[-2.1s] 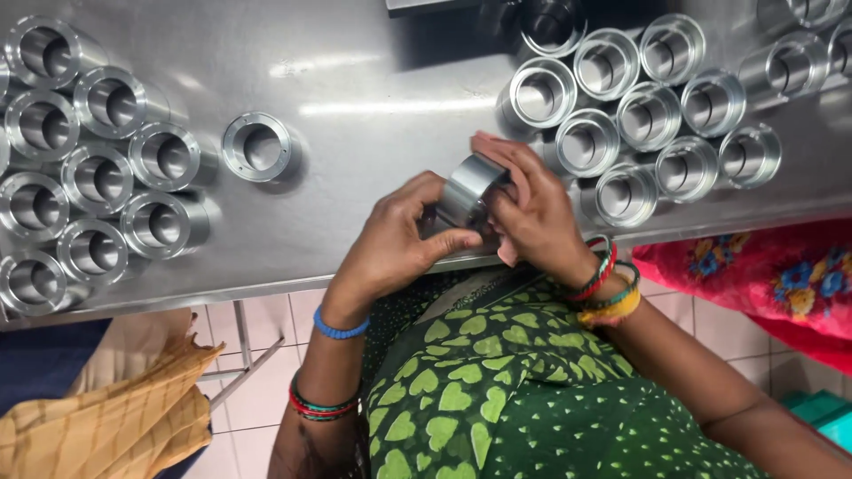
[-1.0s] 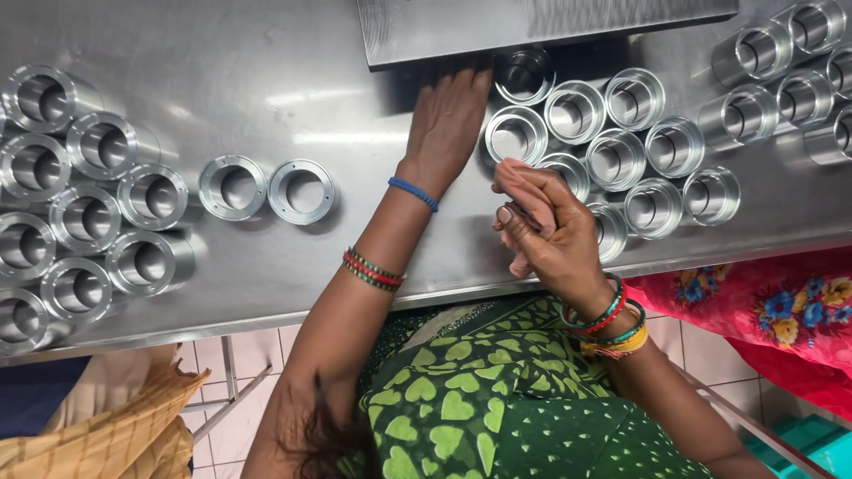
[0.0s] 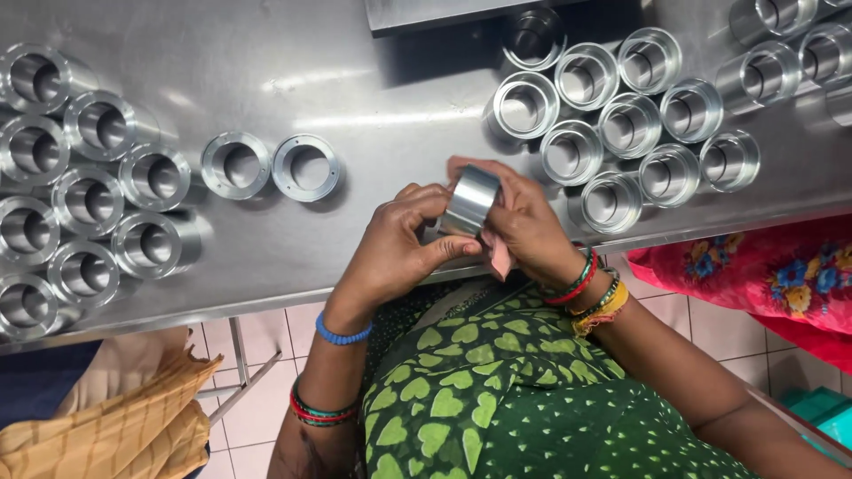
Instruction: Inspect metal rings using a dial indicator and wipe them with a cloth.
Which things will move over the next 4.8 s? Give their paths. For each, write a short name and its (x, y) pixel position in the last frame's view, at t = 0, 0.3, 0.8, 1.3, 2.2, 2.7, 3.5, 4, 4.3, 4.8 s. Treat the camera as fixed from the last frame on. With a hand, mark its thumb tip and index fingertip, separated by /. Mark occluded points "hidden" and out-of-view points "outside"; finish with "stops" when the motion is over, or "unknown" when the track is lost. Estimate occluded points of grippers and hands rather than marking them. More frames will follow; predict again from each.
pink cloth: (495, 242) (516, 187) (545, 180) (592, 157) (500, 245) (526, 177) (587, 174) (579, 171) (459, 179) (484, 171)
steel ring: (470, 202) (446, 178) (385, 237) (363, 218) stops
steel ring: (526, 104) (526, 104) (526, 104) (492, 156) (477, 198) (463, 151) (377, 140) stops
steel ring: (534, 39) (534, 39) (534, 39) (534, 39) (534, 39) (534, 39) (534, 39) (533, 83) (451, 211) (495, 219)
left hand: (480, 254)/(474, 226) (435, 209)/(428, 137) (376, 216)/(400, 197) (495, 190)/(504, 160) (490, 245)/(478, 226) (433, 163)/(430, 107) (531, 95)/(546, 73) (527, 115)/(531, 102) (472, 217)/(470, 199) (501, 253)/(499, 227)
right hand: (479, 207)/(460, 161) (479, 209)/(487, 144) (516, 186)/(521, 133) (564, 165)/(581, 108) (482, 208)/(462, 164) (493, 195)/(510, 123) (559, 179)/(567, 130) (553, 183)/(564, 131) (484, 199)/(460, 153) (482, 211)/(463, 167)

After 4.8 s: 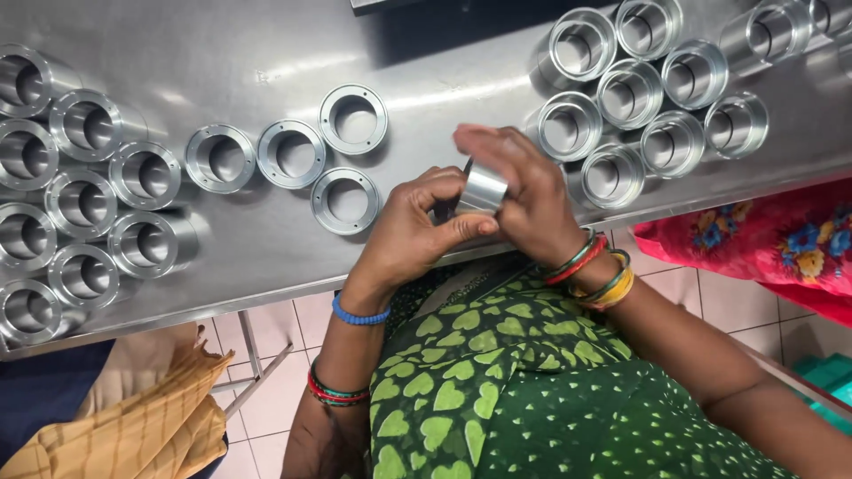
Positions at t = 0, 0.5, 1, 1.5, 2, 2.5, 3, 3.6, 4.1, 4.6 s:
pink cloth: (474, 144) (531, 174) (645, 126) (662, 122) (519, 222) (551, 147) (614, 136) (690, 127) (541, 190) (572, 151)
steel ring: (481, 190) (466, 147) (449, 184) (392, 174) stops
steel ring: (568, 126) (568, 126) (568, 126) (560, 146) (509, 178) (510, 157) (469, 104) (412, 111) stops
steel ring: (612, 176) (612, 176) (612, 176) (612, 176) (612, 176) (612, 176) (586, 176) (561, 176) (514, 179) (521, 157)
left hand: (493, 229)/(491, 203) (456, 173)/(453, 105) (434, 160)/(450, 149) (545, 190)/(555, 164) (505, 228)/(500, 200) (506, 206)/(499, 174) (443, 89)/(461, 50) (554, 213)/(558, 196) (519, 221)/(516, 188) (523, 205)/(514, 172)
right hand: (474, 186)/(452, 139) (494, 192)/(502, 117) (614, 129)/(634, 76) (629, 128)/(652, 69) (503, 191)/(476, 137) (527, 170)/(518, 113) (583, 145)/(606, 83) (660, 132)/(685, 76) (520, 183)/(492, 131) (544, 168)/(539, 109)

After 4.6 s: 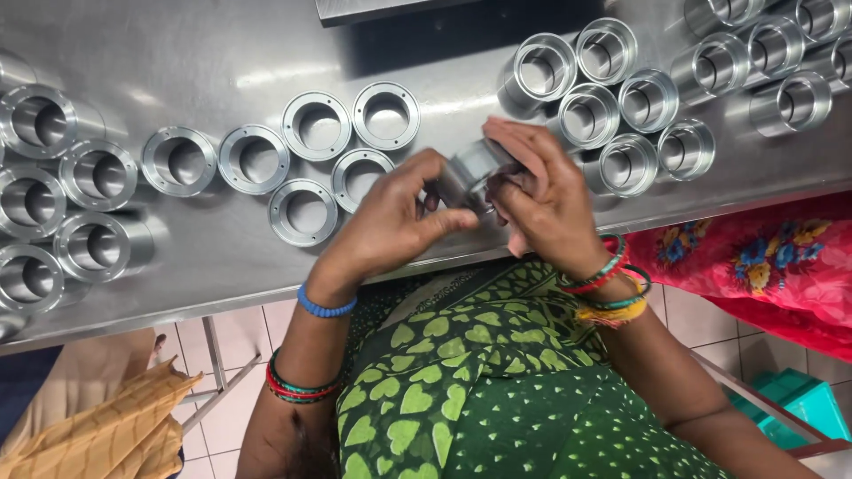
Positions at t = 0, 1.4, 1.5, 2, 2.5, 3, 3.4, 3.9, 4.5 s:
pink cloth: (520, 170) (495, 146) (500, 143) (511, 232) (519, 191) (500, 192) (381, 210) (266, 155) (111, 85)
steel ring: (253, 160) (253, 160) (253, 160) (253, 160) (253, 160) (253, 160) (236, 204) (178, 239) (112, 239)
steel ring: (315, 126) (315, 126) (315, 126) (315, 126) (315, 126) (315, 126) (315, 126) (252, 200) (133, 174)
steel ring: (363, 181) (363, 181) (363, 181) (363, 181) (363, 181) (363, 181) (340, 226) (274, 257) (157, 228)
steel ring: (385, 116) (385, 116) (385, 116) (385, 116) (385, 116) (385, 116) (378, 153) (271, 114) (121, 51)
steel ring: (478, 174) hidden hidden hidden (424, 227) (424, 227) (427, 236) hidden hidden
steel ring: (545, 67) (473, 161) (483, 179) (508, 172) (457, 156) (415, 193) (346, 199) (258, 206) (122, 137)
left hand: (474, 222)/(467, 189) (492, 171)/(493, 146) (493, 199)/(493, 175) (506, 231)/(501, 199) (456, 166)/(438, 80) (394, 167)/(405, 157) (309, 240)/(284, 200) (238, 261)/(213, 227) (140, 238)/(89, 202)
right hand: (495, 186)/(489, 130) (506, 175)/(493, 133) (487, 174)/(479, 128) (508, 184)/(490, 134) (488, 201)/(506, 128) (480, 191)/(484, 143) (386, 236)/(347, 191) (277, 194)/(225, 150) (145, 133)/(68, 81)

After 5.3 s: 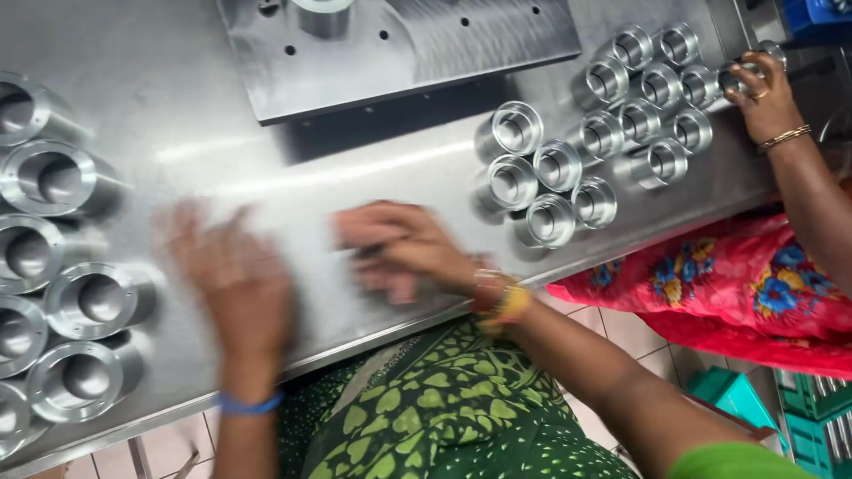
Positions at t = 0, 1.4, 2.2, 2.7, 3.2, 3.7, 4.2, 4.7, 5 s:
pink cloth: (375, 246) (488, 252) (387, 269) (414, 299) (443, 270) (362, 264) (381, 264) (414, 279) (415, 275)
steel ring: (511, 181) (511, 181) (511, 181) (511, 181) (511, 181) (347, 246) (389, 285) (356, 263) (283, 274)
steel ring: (550, 220) (381, 276) (393, 310) (344, 298) (241, 363) (188, 368) stops
left hand: (268, 248)/(258, 217) (397, 325)/(399, 300) (406, 350)/(397, 328) (339, 329)/(315, 256) (242, 340)/(248, 310) (355, 294)/(348, 281) (399, 335)/(390, 315) (336, 303)/(319, 237) (257, 274)/(247, 241)
right hand: (383, 245)/(351, 217) (493, 249)/(474, 205) (391, 310)/(359, 278) (387, 321)/(379, 254) (418, 277)/(408, 237) (384, 273)/(349, 245) (382, 304)/(349, 263) (384, 301)/(376, 239) (389, 289)/(378, 236)

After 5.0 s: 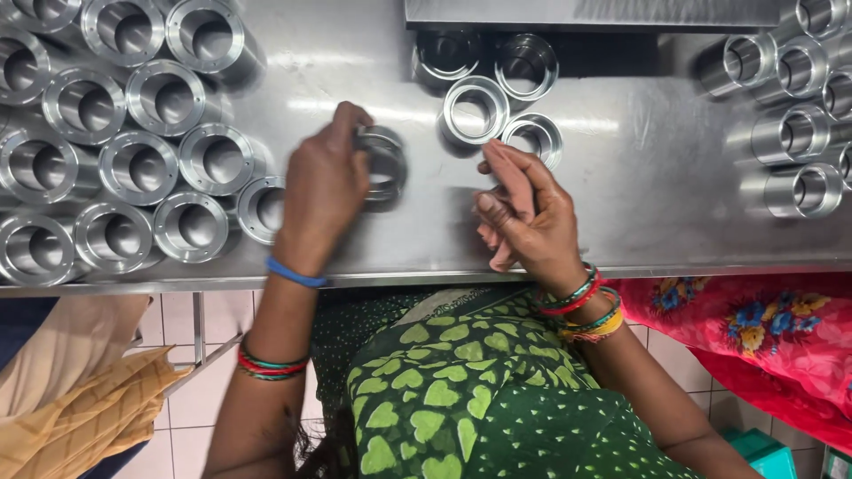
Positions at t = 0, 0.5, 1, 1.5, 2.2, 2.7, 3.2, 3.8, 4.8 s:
pink cloth: (509, 197) (548, 181) (496, 236) (525, 178) (546, 196) (546, 193) (491, 259) (514, 196) (580, 198)
steel ring: (447, 52) (447, 52) (447, 52) (447, 52) (447, 52) (430, 119) (470, 215) (460, 193) (349, 217)
steel ring: (374, 165) (262, 108) stops
steel ring: (475, 109) (475, 133) (484, 189) (475, 180) (348, 162) (301, 166) stops
steel ring: (531, 142) (531, 142) (531, 142) (531, 142) (531, 142) (531, 142) (531, 142) (531, 142) (505, 176)
left hand: (354, 153)/(356, 117) (460, 168)/(473, 150) (480, 235)/(473, 211) (465, 223)/(464, 191) (346, 152)/(363, 120) (435, 152)/(442, 138) (468, 259)/(468, 230) (452, 242)/(447, 201) (501, 211)/(510, 181)
right hand: (478, 203)/(485, 147) (530, 175)/(532, 126) (480, 200)/(459, 151) (496, 195)/(492, 140) (517, 192)/(528, 145) (525, 186)/(532, 144) (465, 213)/(452, 173) (485, 216)/(478, 157) (560, 184)/(577, 142)

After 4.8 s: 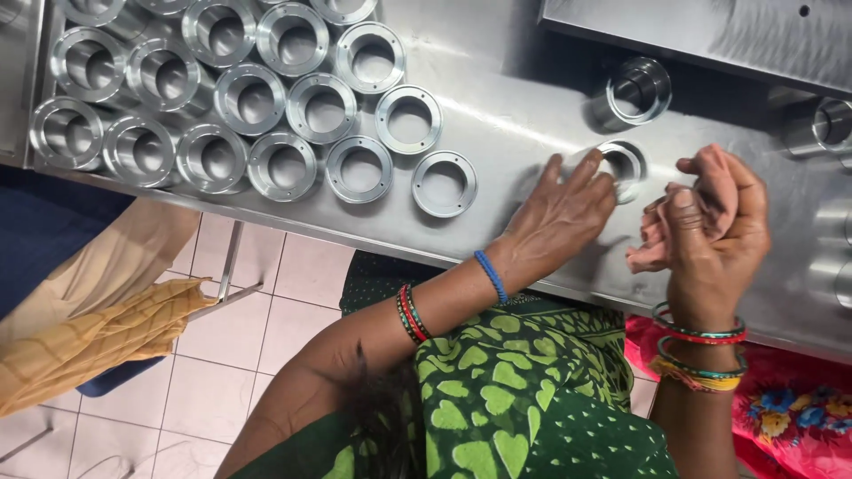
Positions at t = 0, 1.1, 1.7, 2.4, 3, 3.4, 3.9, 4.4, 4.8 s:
pink cloth: (692, 210) (625, 204) (645, 214) (644, 174) (593, 244) (635, 214) (668, 214) (627, 226) (579, 211)
steel ring: (612, 172) (599, 188) (535, 140) (493, 100) (493, 100) (493, 100) (493, 100) hidden hidden
steel ring: (638, 90) (638, 90) (638, 90) (608, 162) (624, 190) (614, 157) (547, 182) (507, 159) (507, 159)
left hand: (589, 208)/(608, 181) (574, 238)/(575, 197) (515, 123)/(528, 90) (601, 196)/(603, 180) (603, 242)/(603, 208) (577, 178)/(605, 105) (509, 160)/(537, 138) (427, 32)/outside (487, 121)/(504, 106)
right hand: (675, 191)/(706, 153) (605, 207)/(616, 153) (622, 202)/(656, 154) (646, 185)/(662, 141) (590, 198)/(601, 151) (604, 204)/(645, 146) (653, 196)/(682, 159) (627, 214)/(639, 173) (673, 181)/(722, 154)

